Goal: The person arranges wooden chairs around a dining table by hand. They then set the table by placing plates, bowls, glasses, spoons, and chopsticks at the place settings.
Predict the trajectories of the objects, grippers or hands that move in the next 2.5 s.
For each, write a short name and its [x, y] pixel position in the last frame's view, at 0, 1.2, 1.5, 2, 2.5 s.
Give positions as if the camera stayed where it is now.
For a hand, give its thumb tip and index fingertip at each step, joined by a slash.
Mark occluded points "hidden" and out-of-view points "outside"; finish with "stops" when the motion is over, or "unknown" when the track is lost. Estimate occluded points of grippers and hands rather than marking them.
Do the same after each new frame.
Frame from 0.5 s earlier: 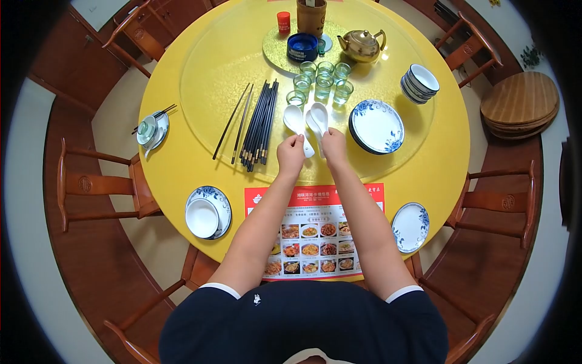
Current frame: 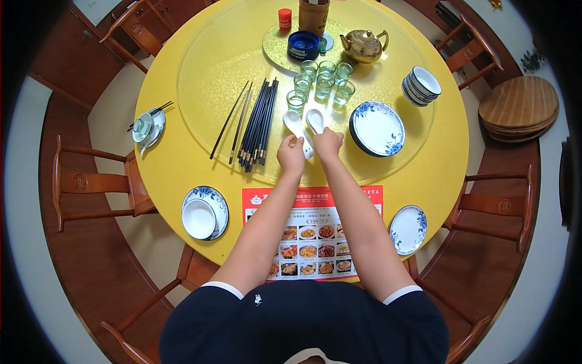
left hand: [301, 138]/[296, 138] [304, 137]/[304, 147] [296, 150]/[291, 149] [186, 229]/[187, 227] [187, 231]/[185, 226]
right hand: [320, 137]/[322, 134] [313, 137]/[320, 136] [319, 138]/[327, 135] [423, 244]/[425, 243] [417, 245]/[416, 243]

